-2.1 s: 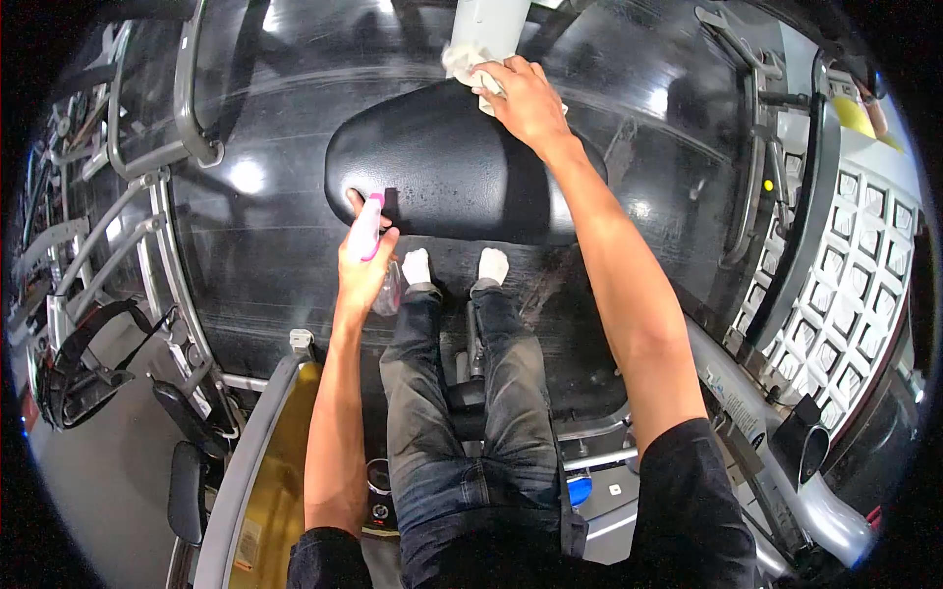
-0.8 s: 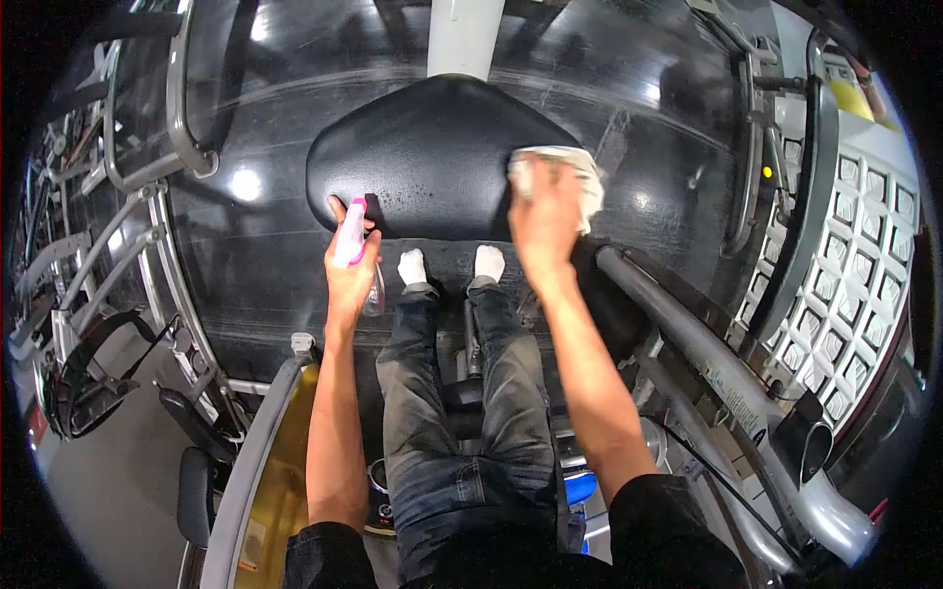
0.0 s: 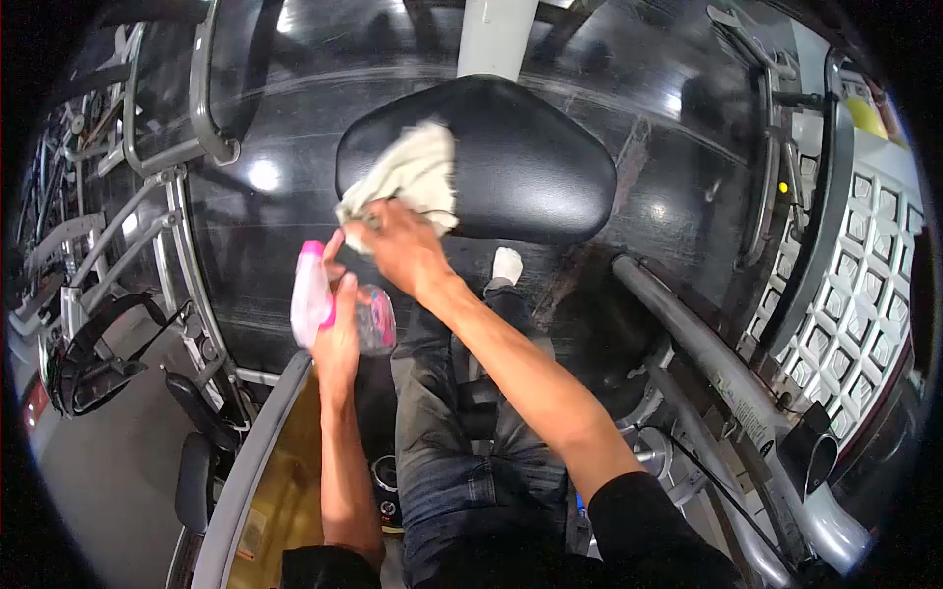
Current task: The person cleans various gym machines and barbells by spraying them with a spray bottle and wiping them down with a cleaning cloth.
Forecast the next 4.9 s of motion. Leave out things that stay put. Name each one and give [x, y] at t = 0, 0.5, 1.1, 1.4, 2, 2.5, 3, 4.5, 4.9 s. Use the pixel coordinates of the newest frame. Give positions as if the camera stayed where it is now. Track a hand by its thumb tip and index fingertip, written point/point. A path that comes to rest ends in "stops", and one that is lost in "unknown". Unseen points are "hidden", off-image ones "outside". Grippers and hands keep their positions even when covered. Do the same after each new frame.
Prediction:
clear spray bottle with pink nozzle: [336, 306] [284, 357] [298, 375] [309, 369] [356, 369] [382, 322] [413, 327] [419, 247] [414, 251]
off-white cleaning cloth: [404, 183] [507, 130] [438, 221] [580, 255] [595, 196] [547, 301] [569, 312] outside outside
left hand: [349, 277]/[334, 251] [302, 331]/[291, 318] [312, 349]/[306, 340] [324, 345]/[316, 335] [375, 345]/[366, 331] [421, 294]/[410, 298] [452, 286]/[440, 292] [434, 221]/[427, 212] [430, 227]/[418, 223]
right hand: [377, 243]/[356, 225] [476, 162]/[465, 130] [477, 271]/[474, 265] [587, 251]/[589, 232] [577, 236]/[584, 209] [554, 296]/[561, 282] [574, 309]/[578, 294] outside [518, 6]/outside

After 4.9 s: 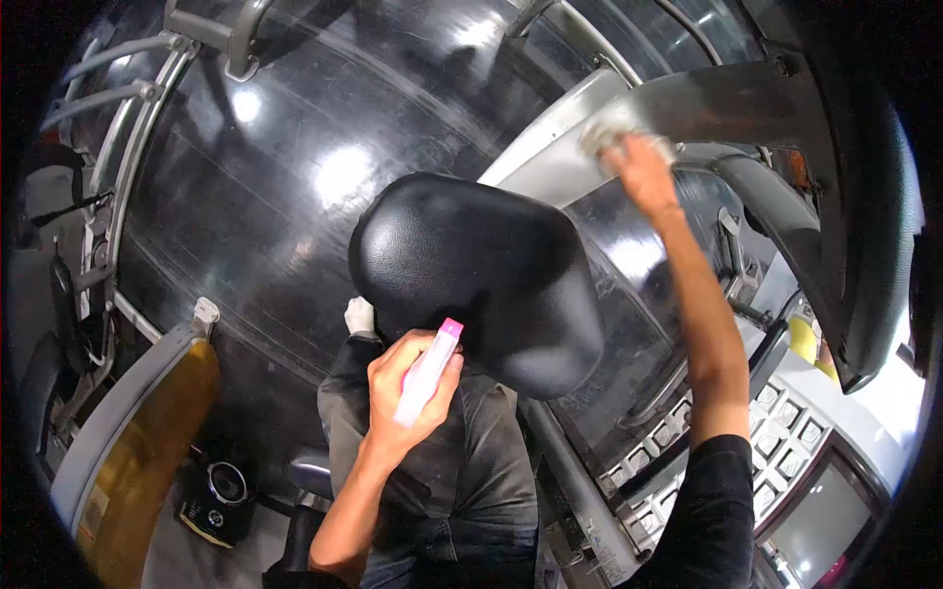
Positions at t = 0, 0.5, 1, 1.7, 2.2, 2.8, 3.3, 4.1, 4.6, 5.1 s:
clear spray bottle with pink nozzle: [427, 374] [416, 372] [405, 370] [367, 367] [381, 362] [390, 358] [410, 347] [406, 362] [370, 418] [376, 454]
off-white cleaning cloth: [619, 141] [587, 153] [553, 158] [650, 185] [741, 146] [573, 174] [603, 125] [617, 138] [532, 170] [561, 218]
right hand: [619, 158]/[611, 142] [583, 160]/[563, 155] [566, 171]/[549, 155] [645, 206]/[648, 193] [731, 132]/[763, 139] [550, 188]/[552, 168] [618, 119]/[633, 93] [626, 161]/[625, 132] [533, 204]/[542, 171] [551, 238]/[551, 207]

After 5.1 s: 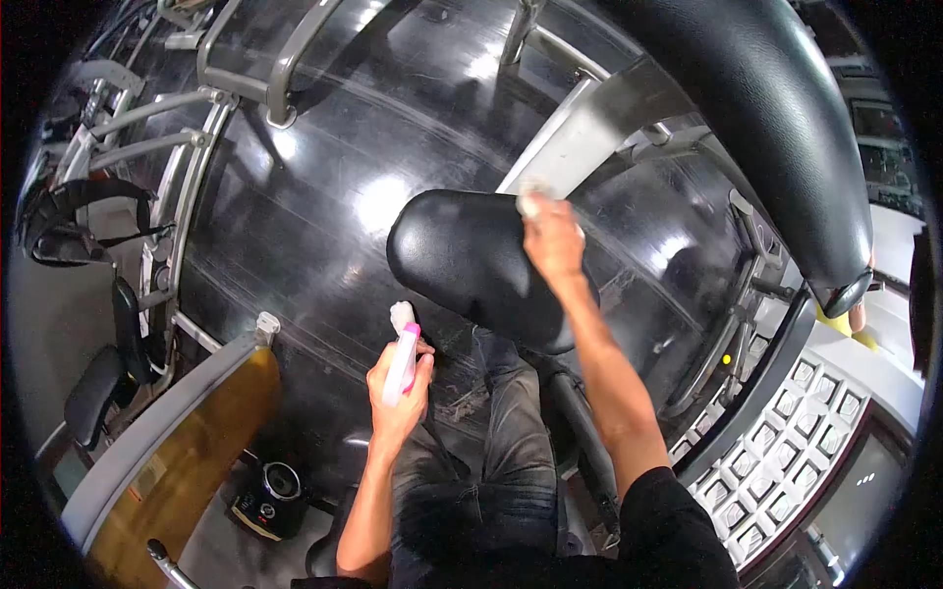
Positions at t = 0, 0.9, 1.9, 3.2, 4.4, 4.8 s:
clear spray bottle with pink nozzle: [402, 368] [408, 412] [194, 511] [45, 230] outside outside
off-white cleaning cloth: [539, 206] [596, 313] [400, 283] [287, 62] [247, 159] [293, 126]
left hand: [428, 355]/[423, 348] [431, 391]/[427, 383] [179, 490]/[165, 468] [49, 194]/[50, 178] outside outside
right hand: [534, 222]/[531, 199] [596, 332]/[606, 305] [413, 279]/[422, 215] [299, 39]/[316, 28] [251, 166]/[275, 175] [295, 125]/[325, 157]

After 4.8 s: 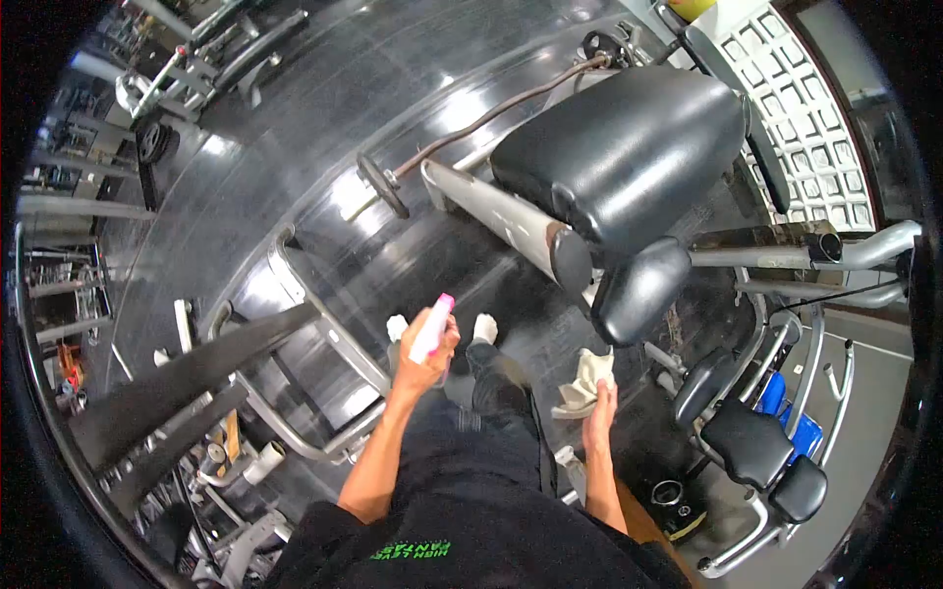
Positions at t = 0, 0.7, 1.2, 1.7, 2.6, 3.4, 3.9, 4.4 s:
clear spray bottle with pink nozzle: [433, 336] [347, 311] [326, 301] [320, 298] [339, 302] [341, 294] [336, 294] [350, 292]
off-white cleaning cloth: [586, 383] [536, 253] [511, 245] [431, 211] [576, 256] [582, 286] [483, 231] [580, 307]
left hand: [459, 329]/[453, 324] [367, 312]/[366, 305] [342, 301]/[342, 292] [336, 299]/[337, 289] [355, 304]/[357, 296] [357, 295]/[358, 289] [352, 295]/[352, 288] [367, 295]/[368, 287]
right hand: [603, 380]/[604, 370] [526, 255]/[527, 247] [514, 264]/[513, 246] [445, 212]/[455, 194] [576, 261]/[603, 248] [582, 289]/[611, 292] [513, 229]/[503, 216] [601, 316]/[620, 322]

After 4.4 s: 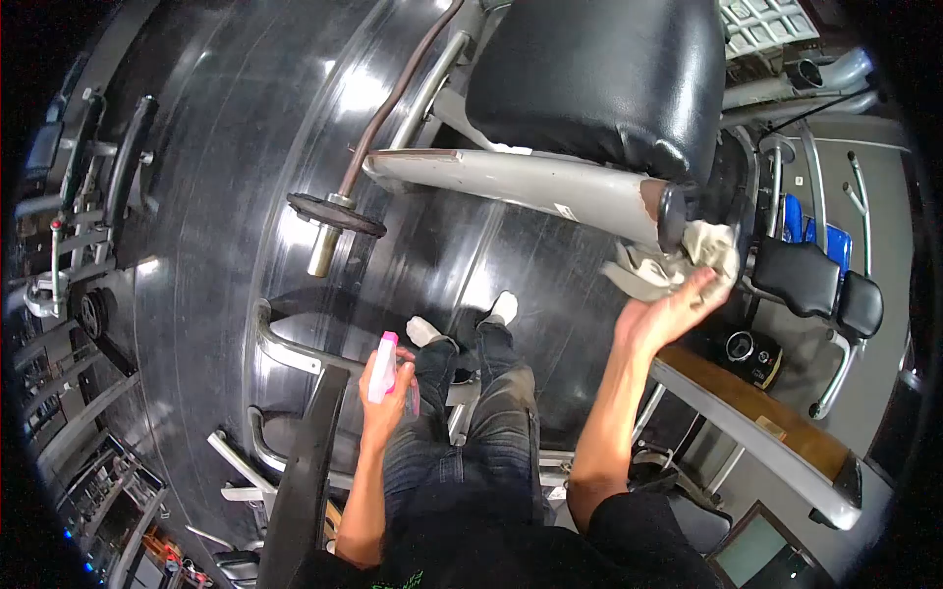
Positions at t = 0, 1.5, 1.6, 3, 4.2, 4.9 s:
clear spray bottle with pink nozzle: [390, 373] [446, 396] [477, 402] [711, 522] outside outside
off-white cleaning cloth: [678, 262] [566, 298] [585, 297] [675, 497] outside outside
left hand: [412, 364]/[406, 353] [443, 375]/[419, 365] [475, 382]/[446, 374] [707, 523]/[698, 528] outside outside
right hand: [715, 270]/[723, 260] [583, 264]/[558, 263] [601, 256]/[571, 262] [671, 512]/[653, 504] outside outside

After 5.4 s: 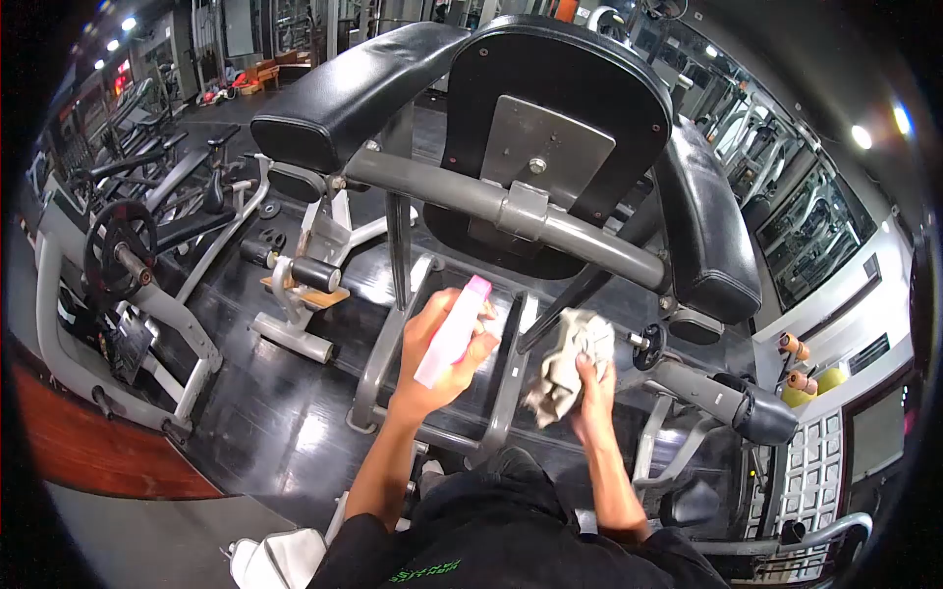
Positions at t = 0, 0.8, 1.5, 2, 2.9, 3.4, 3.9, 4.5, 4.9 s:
clear spray bottle with pink nozzle: [457, 333] [414, 352] [420, 354] [420, 359] [409, 366] [415, 366] [396, 338] [452, 318] [445, 323]
off-white cleaning cloth: [572, 362] [523, 154] [518, 136] [590, 106] [521, 93] [633, 125] [637, 130] [624, 129] [618, 130]
left hand: [501, 335]/[483, 311] [445, 348]/[435, 335] [452, 355]/[445, 345] [449, 357]/[442, 346] [438, 364]/[431, 353] [443, 368]/[437, 355] [419, 329]/[409, 320] [475, 314]/[463, 301] [466, 321]/[454, 308]
right hand: [579, 357]/[588, 334] [553, 203]/[518, 160] [520, 164]/[495, 139] [601, 141]/[580, 105] [525, 104]/[475, 61] [636, 163]/[634, 118] [628, 151]/[653, 116] [616, 147]/[643, 116] [618, 149]/[638, 116]

